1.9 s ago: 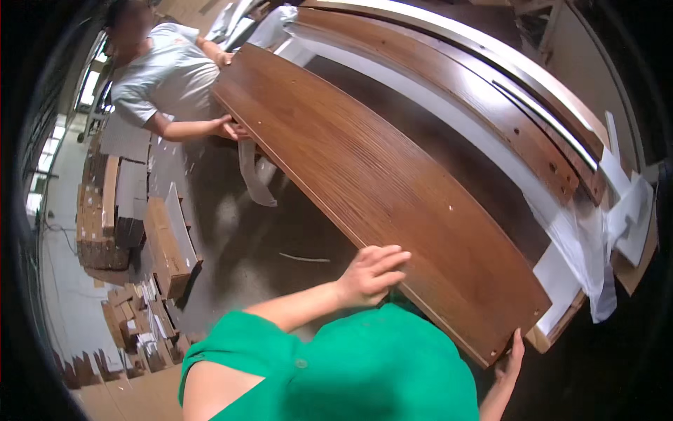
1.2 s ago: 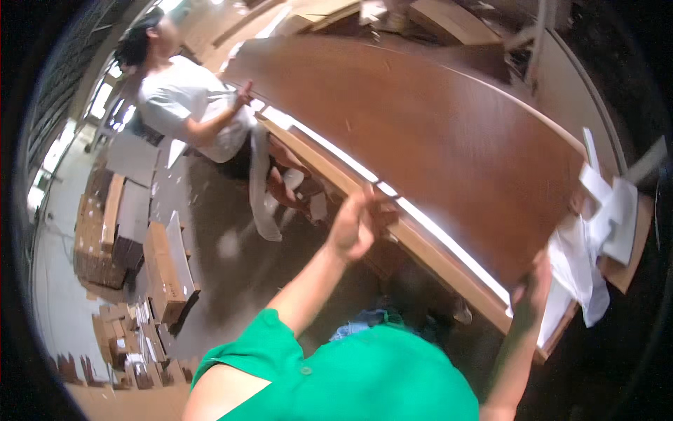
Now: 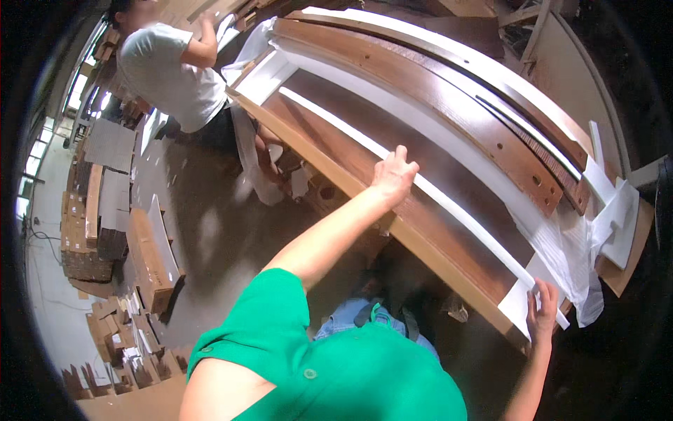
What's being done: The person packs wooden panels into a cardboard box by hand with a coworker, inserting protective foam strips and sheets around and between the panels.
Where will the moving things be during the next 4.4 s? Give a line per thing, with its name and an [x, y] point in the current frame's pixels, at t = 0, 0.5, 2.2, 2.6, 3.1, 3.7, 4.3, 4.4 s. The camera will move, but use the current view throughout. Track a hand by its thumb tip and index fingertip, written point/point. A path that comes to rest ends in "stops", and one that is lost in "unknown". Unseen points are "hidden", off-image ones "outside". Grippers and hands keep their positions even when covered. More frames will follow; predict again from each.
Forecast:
long white foam strip: [426, 186] [470, 88] [441, 68] stops
narrow wood-grain board: [405, 210] [405, 210] [417, 223] [398, 208] [409, 209] [421, 219] [434, 232] [435, 232]
left hand: [409, 175]/[411, 172] [455, 166]/[459, 145] [423, 217]/[414, 208] [411, 237]/[411, 222] [432, 256]/[433, 248] [478, 291]/[478, 287] [479, 295]/[476, 291] [480, 295]/[476, 292]
right hand: [534, 296]/[539, 281] [574, 261]/[580, 248] [514, 299]/[533, 291] [503, 303]/[517, 271] [508, 300]/[527, 277] [505, 314]/[516, 284] [502, 312]/[503, 294] [501, 312]/[501, 304]

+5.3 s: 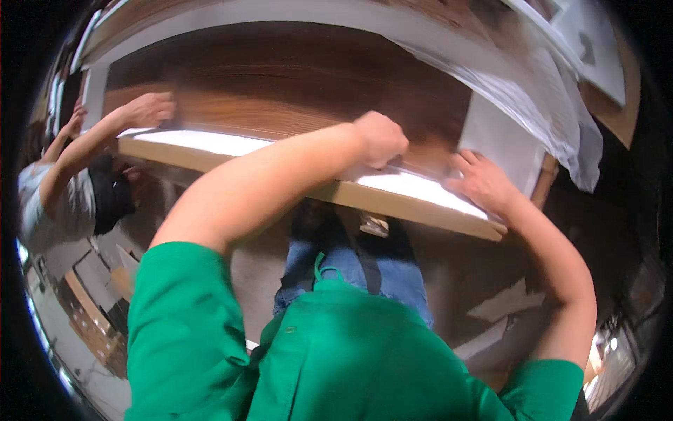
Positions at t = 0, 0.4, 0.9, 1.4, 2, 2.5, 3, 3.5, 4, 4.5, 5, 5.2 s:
wide brown wooden panel: hidden hidden hidden hidden hidden hidden hidden hidden hidden [129, 76] [177, 105] [180, 93]
narrow wood-grain board: [300, 121] [299, 122] [346, 79] [346, 79] [346, 79] [346, 79] [346, 79] [346, 79] hidden hidden hidden hidden
left hand: [386, 163]/[387, 157] [286, 115]/[273, 81] [237, 103]/[231, 93] [218, 110]/[215, 119] [247, 120]/[239, 133] [247, 116]/[236, 128] [141, 119]/[149, 114] [111, 128]/[119, 120] [50, 119]/[86, 69] [59, 143]/[72, 117] [119, 142]/[127, 136] [159, 119]/[165, 118]
right hand: [460, 187]/[453, 185] [475, 137]/[483, 107] [427, 125]/[428, 108] [290, 70]/[277, 50] outside [290, 46]/[275, 14] [414, 135]/[435, 110] [357, 123]/[373, 89] [549, 87]/[551, 67] [581, 118]/[538, 86] [491, 141]/[493, 138] [498, 126]/[500, 127]

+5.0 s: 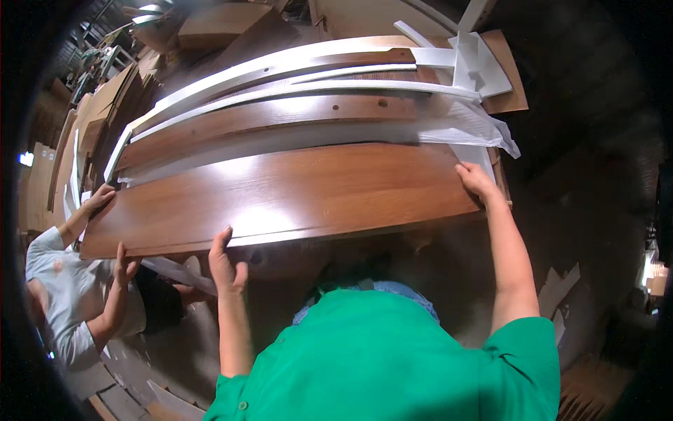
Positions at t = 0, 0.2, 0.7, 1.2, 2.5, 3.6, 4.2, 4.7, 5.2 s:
wide brown wooden panel: [284, 196] [284, 187] [275, 183] [271, 190] [241, 200] [226, 198] [282, 186] stops
left hand: [225, 228]/[229, 226] [255, 214]/[257, 214] [288, 203]/[290, 203] [292, 188]/[295, 195] [212, 201]/[207, 204] [173, 225]/[175, 225] [293, 215]/[289, 212] [294, 208]/[292, 209] [246, 120]/[253, 131]
right hand: [454, 167]/[455, 166] [454, 158]/[456, 159] [469, 157]/[469, 155] [459, 167]/[463, 161] [452, 184]/[463, 174] [432, 178]/[437, 186] [424, 147]/[424, 143] [422, 93]/[412, 78] [378, 124]/[370, 95]

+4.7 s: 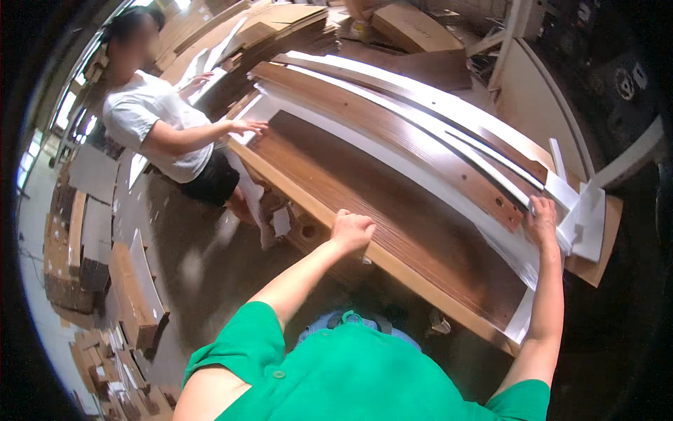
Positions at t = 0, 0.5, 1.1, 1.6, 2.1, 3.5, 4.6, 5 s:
wooden plank with drilled holes: [405, 132] [405, 132] [397, 139] [398, 146] [374, 151] [376, 202] [375, 213] [388, 211]
left hand: [374, 223]/[371, 222] [390, 128]/[389, 141] [378, 135]/[380, 138] [370, 128]/[374, 132] [378, 158]/[380, 161] [411, 225]/[414, 227] [413, 238]/[413, 242] [348, 229]/[355, 212]
right hand: [532, 215]/[533, 197] [484, 214]/[494, 186] [463, 213]/[476, 178] [458, 218]/[475, 179] [473, 253]/[488, 216] [500, 313]/[515, 282] [492, 306]/[503, 275] [486, 297]/[503, 266]

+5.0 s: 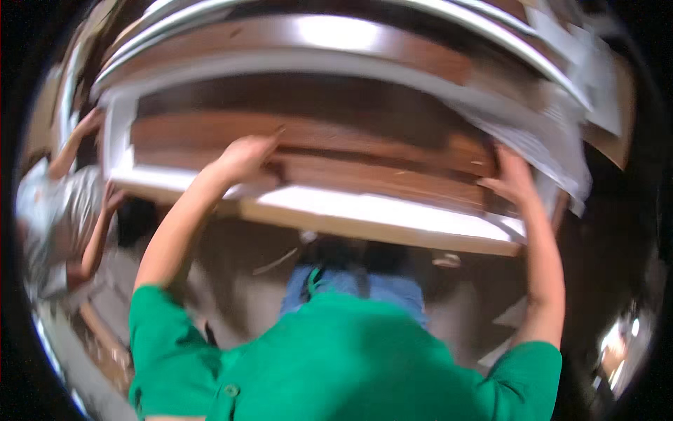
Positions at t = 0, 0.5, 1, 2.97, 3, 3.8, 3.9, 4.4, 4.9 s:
long white foam strip: outside outside outside [291, 181] [287, 182] [272, 187] [272, 186] [236, 207] [236, 207]
wooden plank with drilled holes: [305, 137] [322, 128] [264, 137] stops
left hand: [272, 181]/[269, 154] [279, 181]/[276, 159] [290, 179]/[288, 156] [291, 176]/[283, 172] [289, 179]/[280, 173] [268, 180]/[261, 171] [279, 174]/[264, 165] [302, 166]/[289, 167] [292, 165]/[283, 185]
right hand: [483, 185]/[494, 139] [462, 209]/[454, 165] [516, 96]/[532, 84] [519, 223]/[525, 217] [517, 221]/[523, 216] [501, 158]/[505, 152] [507, 112]/[513, 101] [462, 12]/outside outside

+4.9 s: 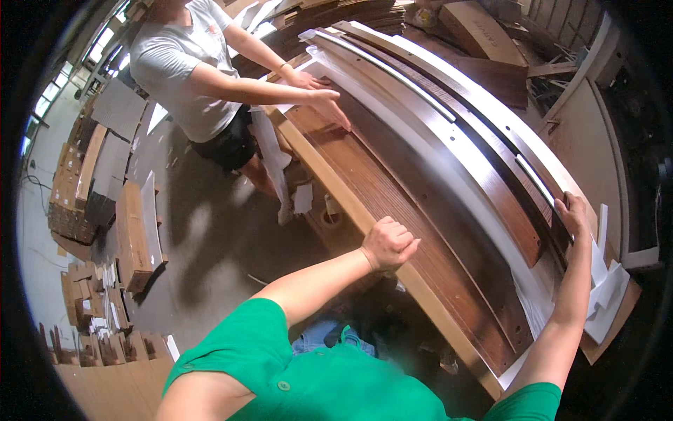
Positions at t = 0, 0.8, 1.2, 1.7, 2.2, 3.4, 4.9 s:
narrow wooden slat with holes: [494, 118] [508, 132] [499, 139] [435, 218] [455, 255] [425, 212] [457, 248]
medium-width wooden plank: [478, 126] [478, 126] [478, 126] [478, 126] [478, 126] [478, 126] [393, 195]
short white foam strip: [536, 181] [536, 181] [536, 181] [536, 181] [536, 181] [536, 181] [452, 295]
left hand: [421, 243]/[405, 248] [425, 241]/[410, 246] [430, 237]/[422, 235] [431, 215]/[418, 212] [431, 261]/[443, 235] [436, 240]/[448, 231] [426, 250]/[443, 234]
right hand: [563, 205]/[570, 198] [557, 235]/[574, 220] [547, 280]/[563, 262] [501, 335]/[516, 314] [479, 328]/[495, 311] [494, 330]/[507, 315] [477, 349]/[495, 317]

